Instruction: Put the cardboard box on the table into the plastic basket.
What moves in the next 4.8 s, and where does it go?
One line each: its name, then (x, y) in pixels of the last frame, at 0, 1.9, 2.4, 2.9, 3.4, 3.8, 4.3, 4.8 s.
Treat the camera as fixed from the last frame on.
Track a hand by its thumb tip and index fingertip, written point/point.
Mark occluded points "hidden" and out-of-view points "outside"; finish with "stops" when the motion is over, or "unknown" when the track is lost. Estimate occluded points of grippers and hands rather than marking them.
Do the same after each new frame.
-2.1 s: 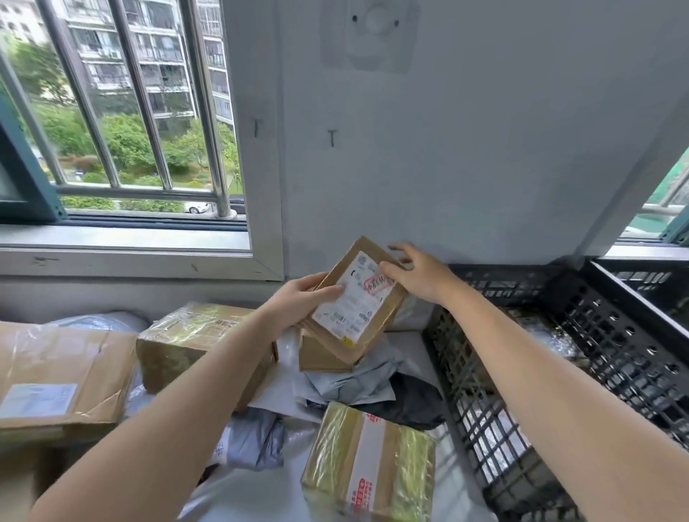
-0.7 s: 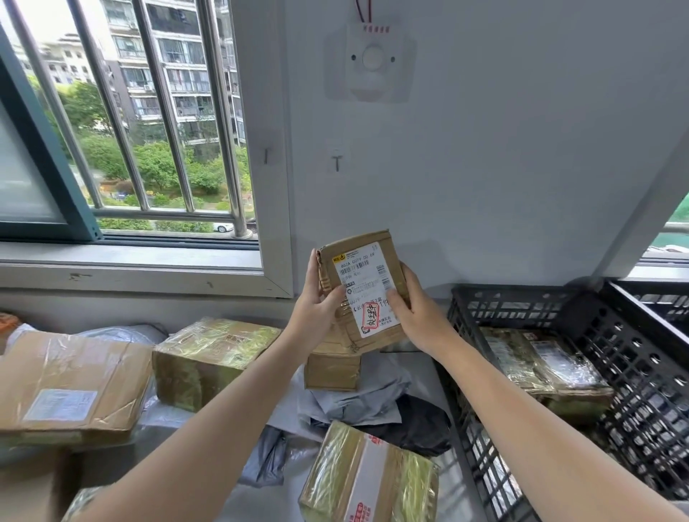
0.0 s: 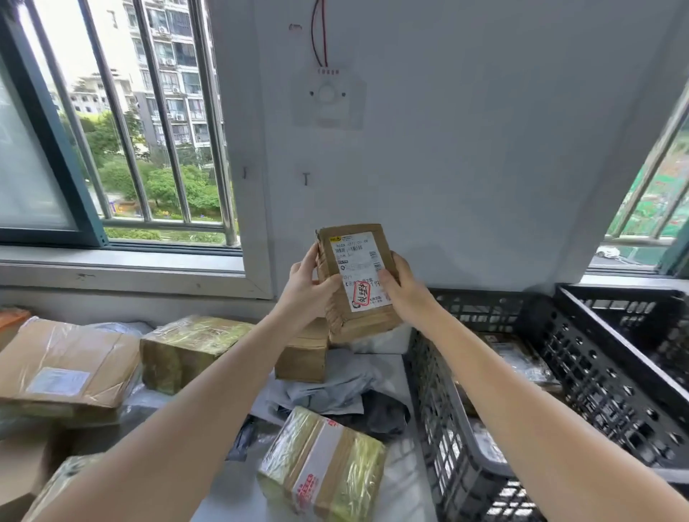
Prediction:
small cardboard box with red-stamped label: (358, 282) (684, 352) (621, 359) (605, 360) (630, 359) (656, 366) hidden hidden
left hand: (340, 273)/(325, 237) (646, 350)/(633, 353) (614, 389)/(591, 357) (595, 391)/(578, 362) (614, 379)/(593, 348) (644, 324)/(621, 289) (573, 336)/(528, 282) (387, 448)/(325, 389)
right hand: (379, 268)/(383, 252) (671, 374)/(666, 337) (615, 386)/(606, 352) (605, 393)/(585, 355) (625, 390)/(599, 342) (646, 328)/(636, 289) (578, 324)/(568, 266) (400, 400)/(385, 329)

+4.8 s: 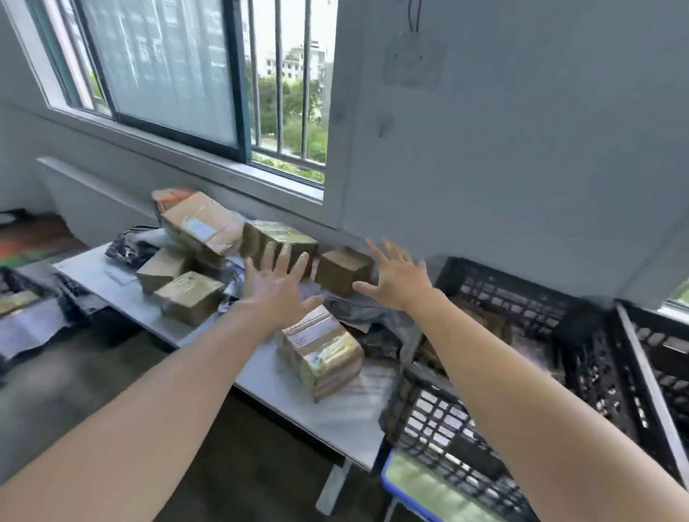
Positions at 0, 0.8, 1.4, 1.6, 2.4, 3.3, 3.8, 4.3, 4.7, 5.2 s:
small cardboard box with blue-edged sticker: (344, 270) (344, 270) (359, 250) (354, 243) (359, 237) (355, 230) (355, 233) (359, 230) (379, 223) (469, 231)
left hand: (323, 294)/(304, 247) (332, 273)/(326, 247) (331, 252)/(336, 210) (329, 233)/(334, 199) (326, 220)/(338, 214) (335, 207)/(333, 192) (332, 219)/(331, 186) (337, 219)/(335, 185) (357, 210)/(354, 178) (443, 218)/(446, 184)
right hand: (353, 281)/(368, 236) (342, 271)/(358, 260) (366, 227)/(375, 229) (354, 203)/(367, 210) (364, 203)/(385, 211) (357, 216)/(368, 221) (360, 223)/(372, 215) (367, 223)/(381, 213) (391, 217)/(408, 207) (472, 226)/(521, 198)

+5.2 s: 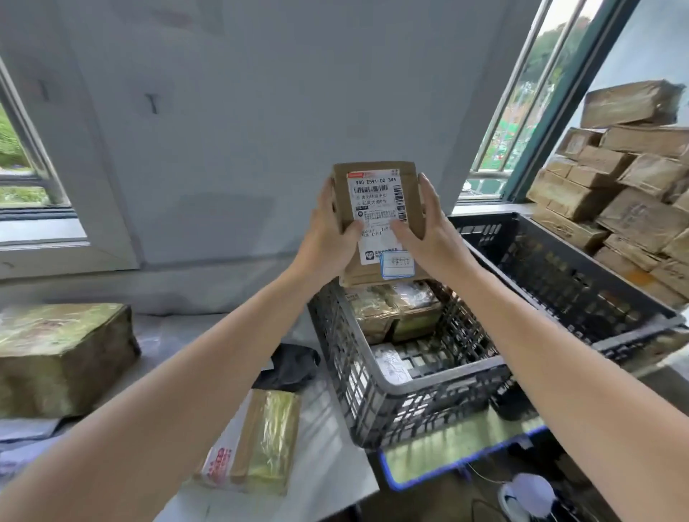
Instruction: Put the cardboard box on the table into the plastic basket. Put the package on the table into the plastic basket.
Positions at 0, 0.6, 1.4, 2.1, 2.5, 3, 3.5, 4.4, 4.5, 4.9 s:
small cardboard box with blue-edged sticker: (379, 222) (445, 322) (450, 351) (438, 341) stops
yellow-taped package with white and red tape strip: (248, 439) (248, 439) (248, 439) (248, 439) (248, 439) (248, 439) (241, 432) (198, 389) (194, 381) (161, 355)
left hand: (357, 220)/(334, 175) (450, 332)/(423, 309) (453, 360)/(413, 327) (429, 329)/(405, 282) (366, 302)/(336, 248) (227, 429)/(171, 375) (237, 484)/(183, 425) (147, 397)/(103, 367) (150, 398)/(93, 343) (103, 375)/(66, 315)
right hand: (391, 218)/(420, 172) (448, 322)/(443, 273) (452, 348)/(430, 320) (435, 325)/(411, 280) (370, 298)/(360, 251) (252, 417)/(250, 353) (265, 483)/(271, 395) (222, 354)/(242, 325) (227, 326)/(242, 326) (170, 338)/(214, 302)

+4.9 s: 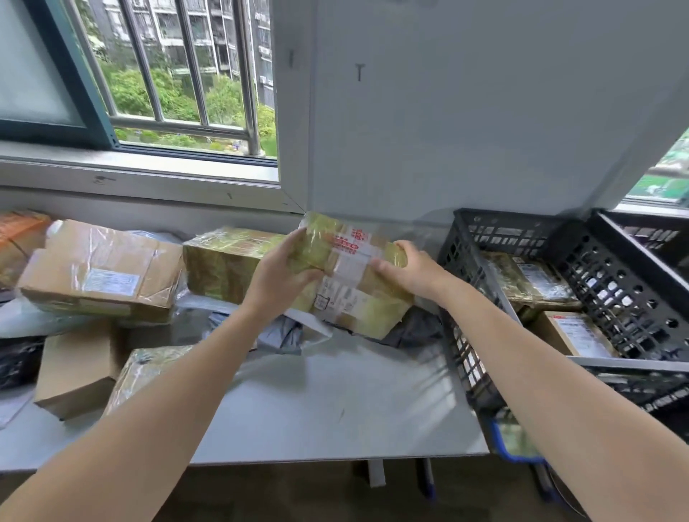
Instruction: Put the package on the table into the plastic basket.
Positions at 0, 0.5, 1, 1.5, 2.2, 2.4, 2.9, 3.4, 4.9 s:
yellow-taped package with white and red tape strip: (349, 276) (346, 281) (354, 250) (362, 251) (452, 212) (533, 192) (608, 260) (558, 309) (523, 329)
left hand: (321, 276)/(303, 228) (339, 224)/(321, 193) (346, 247)/(300, 222) (355, 255)/(304, 199) (443, 205)/(396, 149) (522, 183)/(481, 128) (610, 259)/(555, 201) (560, 286)/(507, 255) (531, 363)/(509, 301)
right hand: (368, 260)/(389, 244) (376, 264)/(378, 257) (396, 250)/(387, 249) (381, 251)/(402, 210) (469, 209)/(489, 177) (551, 180)/(558, 166) (611, 241)/(676, 197) (560, 286)/(560, 260) (552, 353)/(531, 301)

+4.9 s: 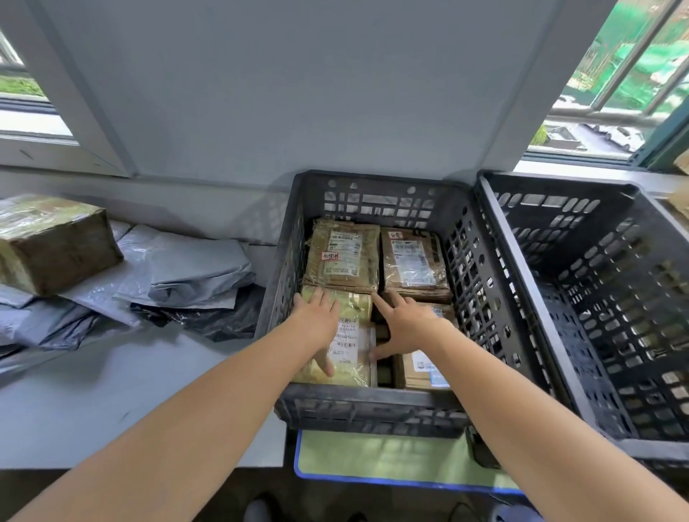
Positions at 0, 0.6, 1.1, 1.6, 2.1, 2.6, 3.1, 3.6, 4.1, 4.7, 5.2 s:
white plastic mailer marked 7396: (178, 258) (178, 258) (178, 258) (178, 258) (178, 258) (170, 261) (135, 251) (116, 208) (97, 206) (50, 157) outside
left hand: (330, 372)/(335, 292) (328, 303)/(306, 230) (83, 312)/(45, 233) (67, 324)/(43, 265) (140, 302)/(133, 268) (118, 283)/(121, 285) (87, 189)/(98, 189) (33, 151)/(41, 142) (18, 161)/(10, 159) outside outside
right hand: (367, 359)/(373, 291) (342, 307)/(354, 244) (144, 284)/(169, 216) (120, 301)/(148, 254) (167, 285)/(189, 258) (209, 278)/(220, 270) (153, 232)/(170, 233) (100, 170)/(86, 180) (69, 166)/(86, 166) (21, 101)/(45, 96) outside

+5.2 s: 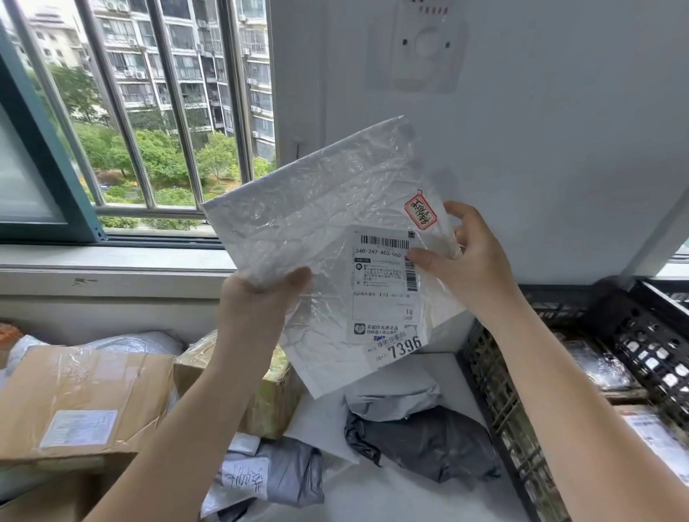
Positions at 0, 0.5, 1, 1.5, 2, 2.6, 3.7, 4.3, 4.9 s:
white plastic mailer marked 7396: (339, 253) (332, 244) (354, 260) (639, 306) outside outside outside outside outside
left hand: (309, 273)/(306, 269) (301, 265)/(298, 254) (326, 276)/(322, 269) (591, 313)/(573, 274) outside outside outside outside outside
right hand: (405, 249)/(437, 203) (401, 241)/(431, 187) (426, 257)/(462, 205) outside outside outside outside outside outside

